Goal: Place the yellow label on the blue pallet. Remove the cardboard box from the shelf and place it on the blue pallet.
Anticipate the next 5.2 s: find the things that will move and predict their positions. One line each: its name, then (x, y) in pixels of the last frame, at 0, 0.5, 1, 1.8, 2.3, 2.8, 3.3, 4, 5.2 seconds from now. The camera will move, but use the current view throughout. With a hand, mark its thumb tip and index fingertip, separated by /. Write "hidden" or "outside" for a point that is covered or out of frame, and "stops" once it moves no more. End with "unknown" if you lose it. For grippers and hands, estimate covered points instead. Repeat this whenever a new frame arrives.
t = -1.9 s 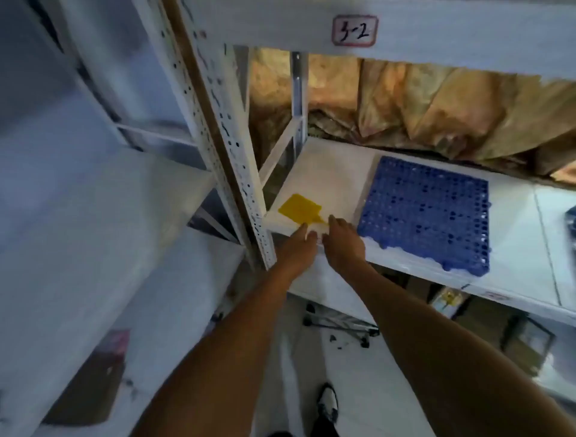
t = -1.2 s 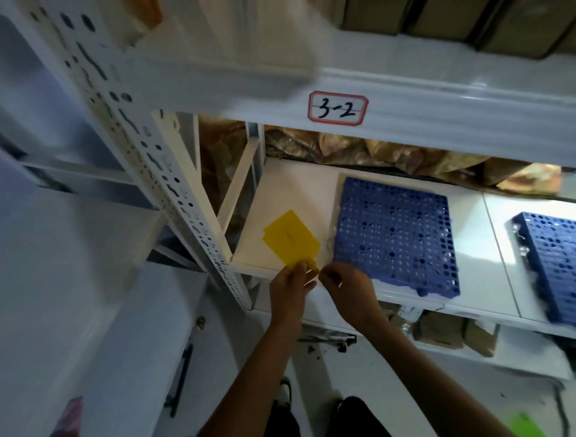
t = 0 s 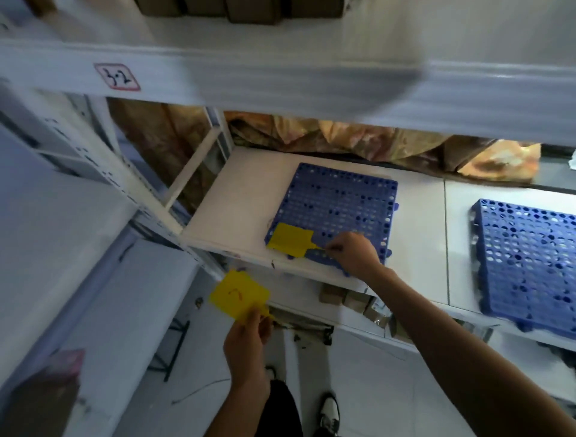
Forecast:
yellow label tag with red mark: (239, 296) (271, 285) (450, 301) (509, 297) (524, 302) stops
small cardboard box: hidden hidden hidden hidden hidden hidden hidden (443, 359) (273, 205)
small cardboard box: hidden hidden hidden hidden hidden hidden hidden outside (327, 214)
left hand: (257, 310)/(264, 313) (284, 303)/(291, 308) (474, 338)/(479, 342) (538, 350)/(556, 358) unknown
right hand: (332, 248)/(327, 251) (326, 243)/(326, 242) (493, 353)/(496, 355) (575, 319)/(573, 323) outside unknown

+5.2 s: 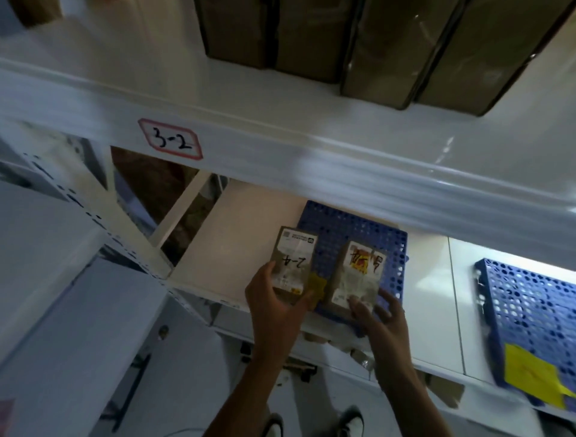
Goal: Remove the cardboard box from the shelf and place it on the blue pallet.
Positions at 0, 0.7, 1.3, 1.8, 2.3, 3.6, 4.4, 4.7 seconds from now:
small cardboard box: (293, 261) (324, 212) (320, 221) (314, 214) stops
small cardboard box: (356, 279) (346, 226) (341, 227) (335, 219) stops
left hand: (317, 291)/(275, 262) (313, 219)/(305, 220) (307, 222)/(306, 223) (303, 219)/(296, 215) (303, 216)/(298, 207) outside unknown
right hand: (354, 301)/(371, 287) (354, 246)/(356, 238) (355, 251)/(351, 233) (345, 224)/(337, 226) (363, 232)/(358, 234) unknown

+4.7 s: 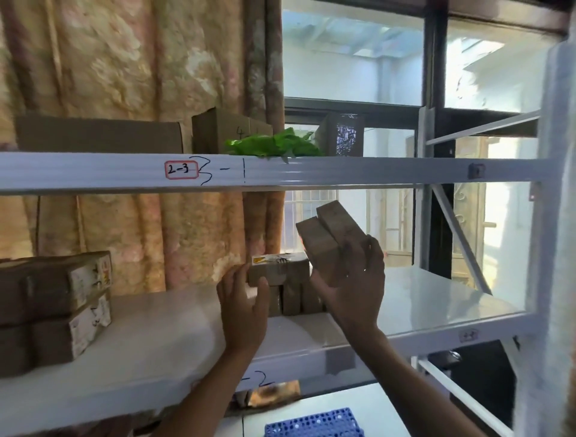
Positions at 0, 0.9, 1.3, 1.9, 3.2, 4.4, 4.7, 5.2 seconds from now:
small cardboard box: (321, 248) (307, 282) outside outside outside stops
small cardboard box: (345, 234) (351, 282) outside outside outside stops
left hand: (261, 278)/(254, 267) (299, 311)/(291, 302) outside outside outside outside outside outside
right hand: (317, 269)/(351, 236) (352, 306)/(366, 292) outside outside outside outside outside outside

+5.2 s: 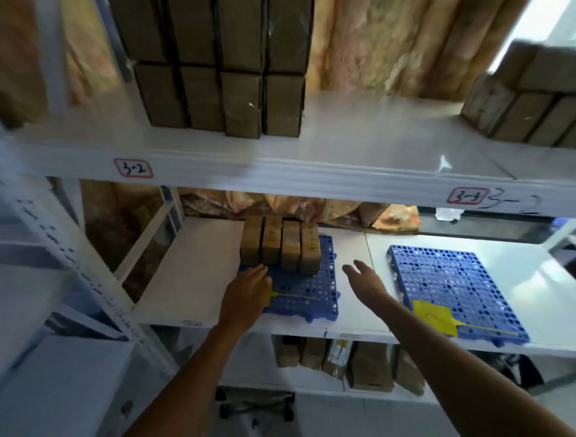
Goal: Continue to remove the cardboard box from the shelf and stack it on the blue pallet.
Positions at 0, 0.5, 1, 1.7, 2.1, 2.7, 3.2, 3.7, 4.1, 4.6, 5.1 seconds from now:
small cardboard box: (544, 68) (544, 68) (544, 68) (461, 34) (464, 81) (467, 105) (465, 101) (492, 89) outside (514, 396) (306, 331)
small cardboard box: (504, 110) (504, 110) (504, 110) (504, 110) (504, 110) (504, 110) (503, 97) (513, 92) outside (541, 354) (342, 322)
left hand: (267, 278)/(266, 268) outside outside (519, 53)/(455, 60) (490, 52)/(451, 92) (498, 67)/(463, 74) (489, 70)/(456, 92) (509, 75)/(493, 86) outside (516, 434)/(501, 380) (308, 342)/(302, 325)
right hand: (345, 264)/(355, 260) (544, 276)/(510, 263) outside outside outside outside/(568, 101) (550, 70)/(534, 88) (539, 93)/(536, 88) outside (546, 422)/(570, 376) (330, 336)/(344, 322)

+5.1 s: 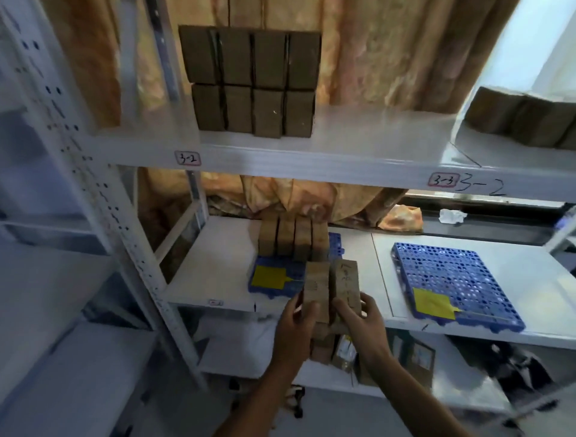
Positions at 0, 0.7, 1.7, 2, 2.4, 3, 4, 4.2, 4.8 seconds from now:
small cardboard box: (316, 296) (275, 248) (311, 263) (319, 262) stops
small cardboard box: (347, 293) (344, 240) (337, 237) stops
small cardboard box: (492, 110) (492, 110) (492, 110) (492, 110) (492, 110) (492, 110) (492, 110) (492, 110) (509, 113)
left hand: (318, 303)/(312, 291) (265, 252)/(269, 246) (293, 248)/(286, 254) (299, 258)/(297, 258) (299, 263)/(296, 254) (310, 230)/(308, 234) (572, 108)/(548, 105) (534, 103)/(519, 86) (519, 91)/(526, 93)
right hand: (336, 299)/(348, 292) (336, 240)/(351, 245) (327, 259)/(332, 252) (334, 258)/(343, 254) (333, 259)/(340, 256) (356, 235)/(367, 233) outside outside (547, 112)/(553, 119)

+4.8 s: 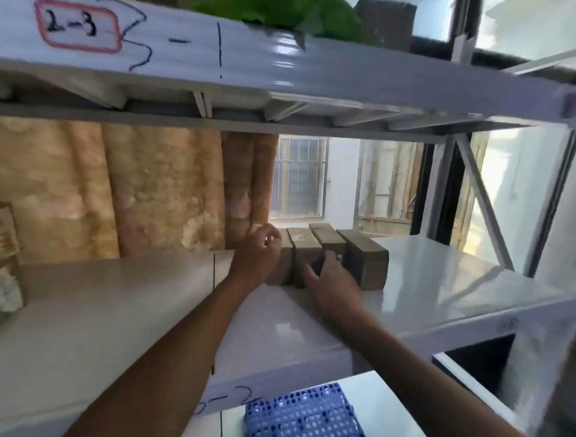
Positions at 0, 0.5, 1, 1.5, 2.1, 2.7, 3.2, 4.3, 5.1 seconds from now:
small cardboard box: (282, 258) (280, 262) (280, 266) outside hidden hidden outside outside outside
small cardboard box: (306, 254) (305, 262) (310, 262) outside hidden outside outside outside outside
left hand: (275, 241)/(283, 242) (278, 242)/(275, 248) (273, 256)/(271, 243) outside unknown
right hand: (303, 260)/(317, 262) (318, 247)/(314, 259) (317, 278)/(318, 268) outside unknown

